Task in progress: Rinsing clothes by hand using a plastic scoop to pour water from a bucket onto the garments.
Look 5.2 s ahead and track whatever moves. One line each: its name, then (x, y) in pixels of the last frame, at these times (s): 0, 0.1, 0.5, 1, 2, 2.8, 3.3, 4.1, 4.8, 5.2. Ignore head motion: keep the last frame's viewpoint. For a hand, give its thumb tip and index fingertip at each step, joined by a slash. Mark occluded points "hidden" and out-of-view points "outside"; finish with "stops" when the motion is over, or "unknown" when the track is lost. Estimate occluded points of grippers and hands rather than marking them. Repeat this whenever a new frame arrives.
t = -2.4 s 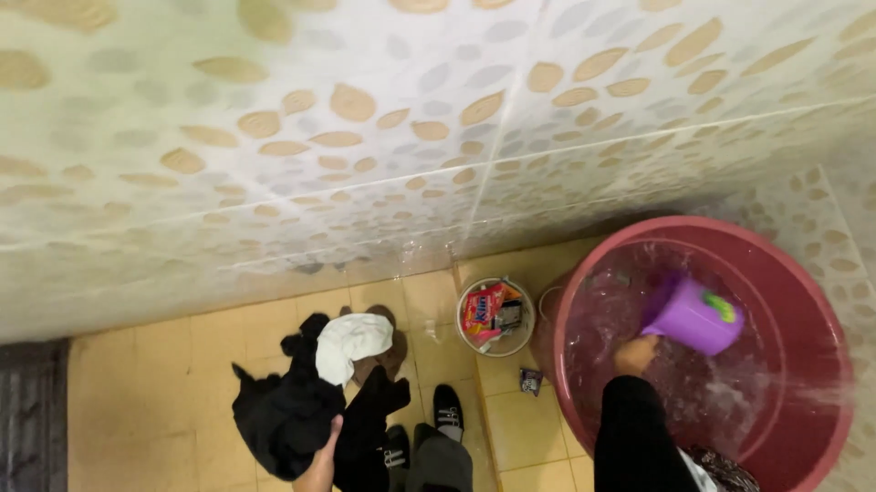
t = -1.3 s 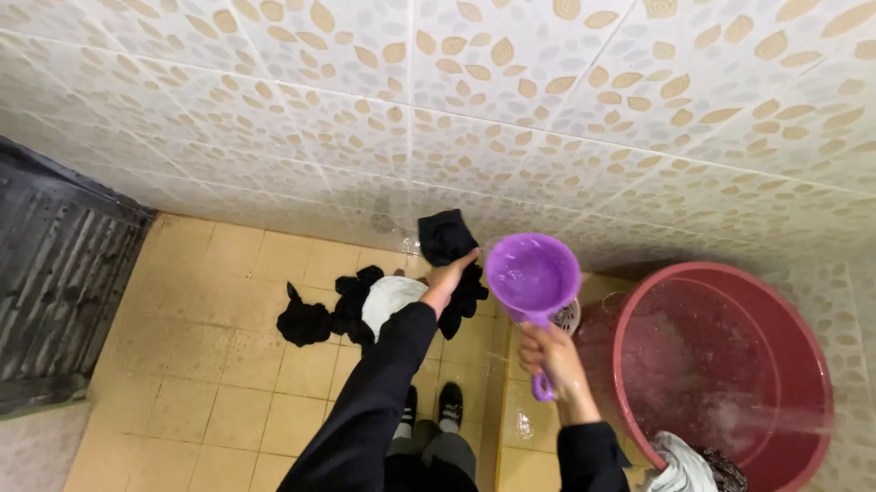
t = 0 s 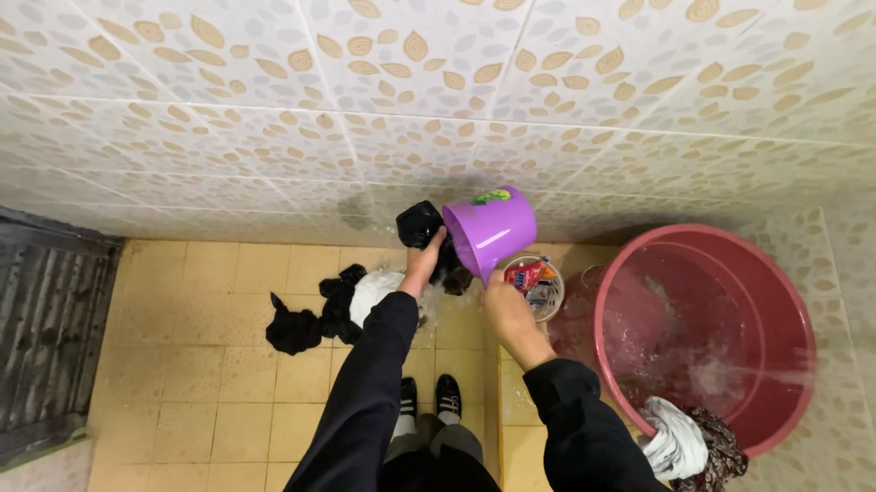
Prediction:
purple plastic scoop: (490, 230) (491, 224) (679, 288) outside stops
large black garment: (430, 241) (434, 242) (431, 259) (441, 265) (379, 274) (347, 281) (376, 290) (371, 283) (373, 317) (379, 389)
left hand: (447, 223)/(430, 232) (449, 223)/(431, 232) (431, 233)/(416, 234) (390, 224)/(424, 221) (380, 298)/(383, 271) (367, 276)/(362, 274) (413, 314)/(374, 263) (418, 307)/(404, 277) (403, 350)/(401, 305) (430, 397)/(431, 371)
right hand: (482, 293)/(494, 290) (484, 293)/(495, 289) (622, 318)/(650, 314) (406, 332)/(434, 310) (396, 326)/(401, 300) (374, 328)/(426, 274) (386, 317)/(392, 280) (382, 354)/(388, 295) (406, 387)/(418, 307) (377, 376)/(371, 296)

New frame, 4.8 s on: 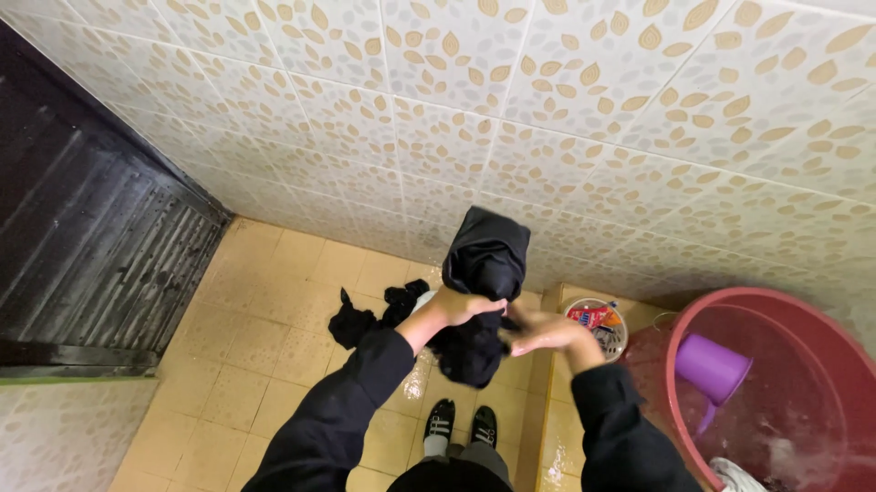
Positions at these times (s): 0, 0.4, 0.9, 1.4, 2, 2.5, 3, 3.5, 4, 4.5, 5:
large black garment: (480, 287) (491, 334) (494, 359) (523, 376) (506, 372) (525, 280) (528, 281) (491, 259) (460, 270) (476, 272) (465, 283)
left hand: (505, 316)/(503, 285) (531, 352)/(529, 338) (537, 368)/(527, 340) (584, 396)/(569, 335) (565, 367)/(549, 349) (554, 250)/(530, 226) (571, 258)/(564, 252) (540, 246)/(530, 227) (474, 237)/(494, 231) (455, 241)/(506, 266) (429, 253)/(491, 276)
right hand: (506, 345)/(515, 293) (497, 316)/(506, 250) (535, 303)/(535, 297) (538, 343)/(550, 305) (539, 288)/(538, 296) (516, 356)/(589, 286) (504, 342)/(560, 256) (460, 320)/(495, 247) (476, 336)/(502, 261) (575, 281)/(515, 260) (558, 250)/(542, 263)

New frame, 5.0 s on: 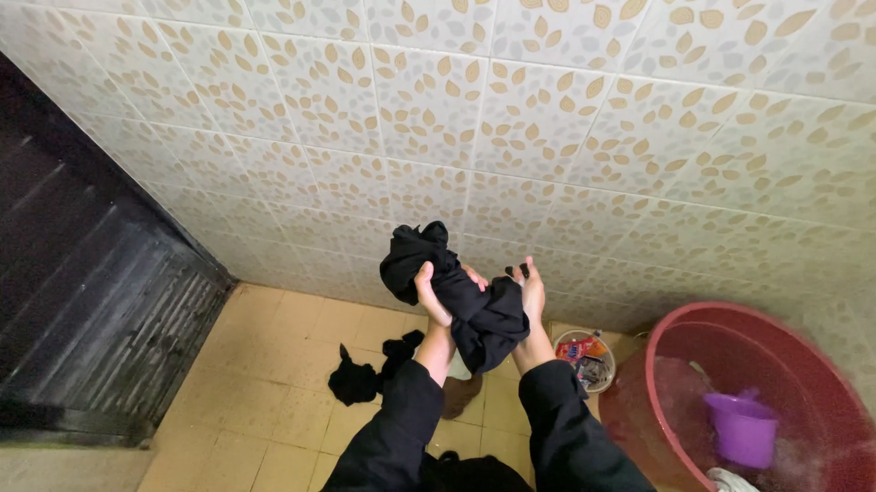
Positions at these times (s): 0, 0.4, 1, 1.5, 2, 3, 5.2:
large black garment: (456, 292) (450, 301) (452, 303) (476, 312) (491, 303) (519, 288) hidden
left hand: (425, 265)/(475, 279) (413, 273)/(464, 284) (472, 290)/(471, 280) (502, 308)/(503, 303) (493, 276)/(491, 272) (531, 304)/(535, 276) unknown
right hand: (530, 263)/(518, 276) (506, 268)/(504, 276) (500, 279)/(498, 295) (517, 313)/(511, 318) (501, 381)/(565, 345) (517, 335)/(522, 300) unknown

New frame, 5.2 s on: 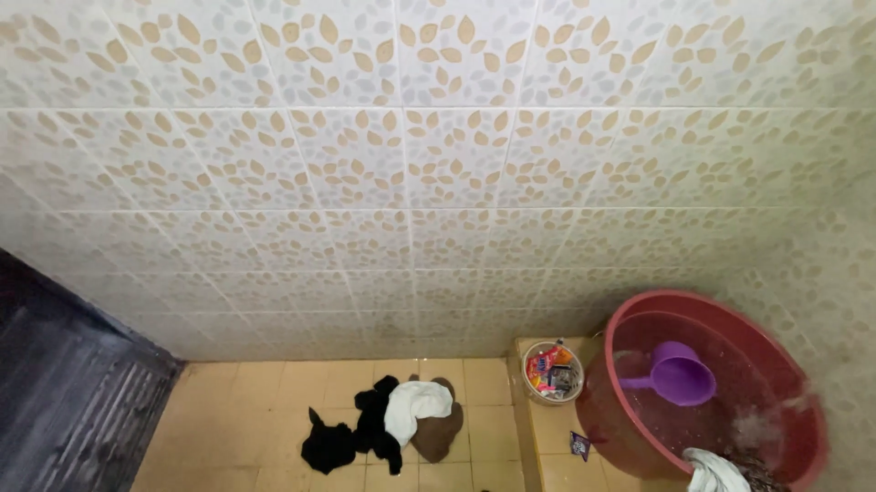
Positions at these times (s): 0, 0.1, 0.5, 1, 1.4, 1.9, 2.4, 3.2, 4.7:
large black garment: hidden hidden (415, 385) (453, 351) (452, 351) (439, 335) (446, 311) (447, 315) (419, 310)

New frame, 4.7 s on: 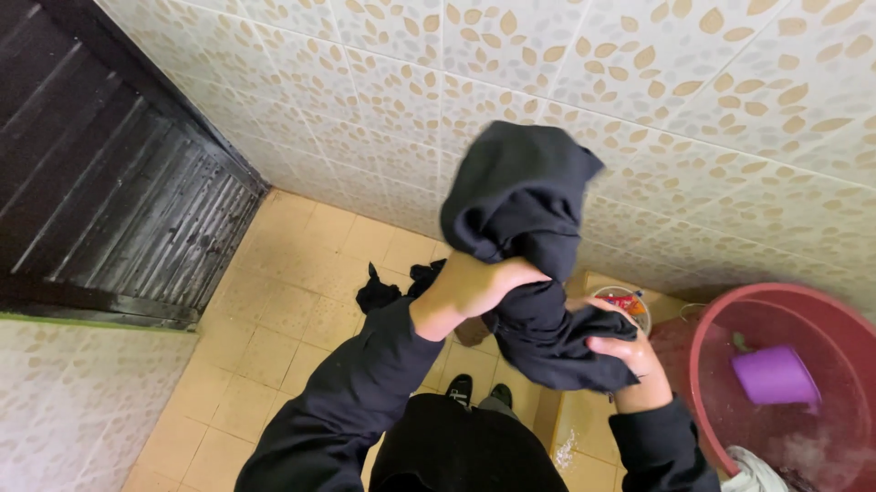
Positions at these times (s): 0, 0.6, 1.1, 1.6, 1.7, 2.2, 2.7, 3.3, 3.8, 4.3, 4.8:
large black garment: (530, 249) (468, 222) (473, 255) (449, 262) (448, 268) (496, 276) (503, 308) (533, 285) (500, 285) (602, 278) (562, 260)
left hand: (574, 259)/(551, 209) (456, 179)/(517, 177) (449, 266)/(442, 212) (369, 205)/(408, 181) (379, 210)/(422, 186) (454, 333)/(443, 232) (511, 385)/(494, 233) (400, 270)/(395, 214) (335, 234)/(399, 208) (463, 318)/(444, 229) (478, 261)/(527, 257)
right hand: (582, 346)/(575, 300) (517, 333)/(555, 243) (677, 269)/(643, 275) (588, 284)/(582, 253) (565, 297)/(566, 247) (615, 248)/(597, 262) (531, 283)/(541, 251) (726, 254)/(650, 247) (724, 250)/(651, 228) (762, 274)/(664, 217) (800, 170)/(715, 127)

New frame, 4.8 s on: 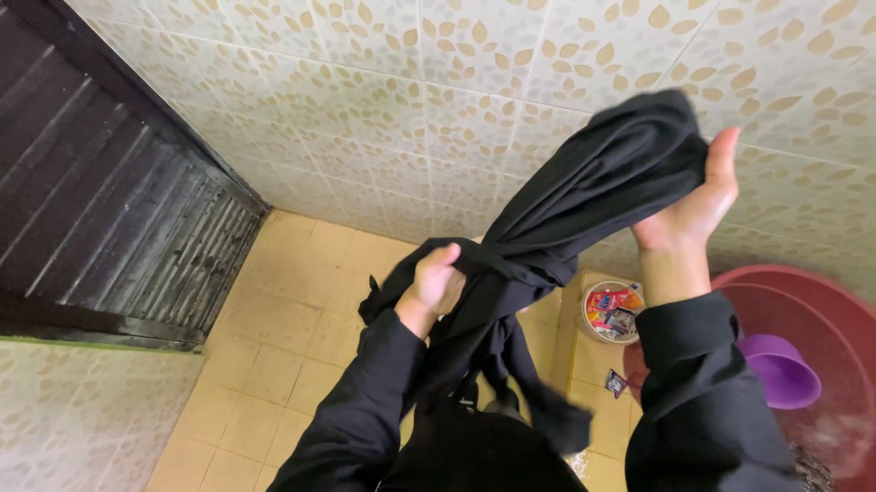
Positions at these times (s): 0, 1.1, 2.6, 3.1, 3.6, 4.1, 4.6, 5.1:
purple plastic scoop: (777, 372) (777, 372) (777, 372) (777, 372) (739, 368) (695, 349) (729, 363) (784, 335)
large black garment: (541, 239) (658, 393) (780, 461) (801, 462) (824, 422) stops
left hand: (462, 245)/(509, 240) (659, 375)/(664, 378) (568, 376)/(569, 384) (684, 345)/(648, 326) (666, 336)/(657, 324) (672, 337)/(667, 332) (673, 344)/(666, 332) (690, 335)/(680, 327)
right hand: (734, 131)/(659, 101) (602, 419)/(650, 394) (790, 450)/(822, 471) (763, 411)/(782, 428) (770, 375)/(801, 377) (733, 349)/(737, 365) (709, 383)/(719, 385) (764, 337)/(758, 350)

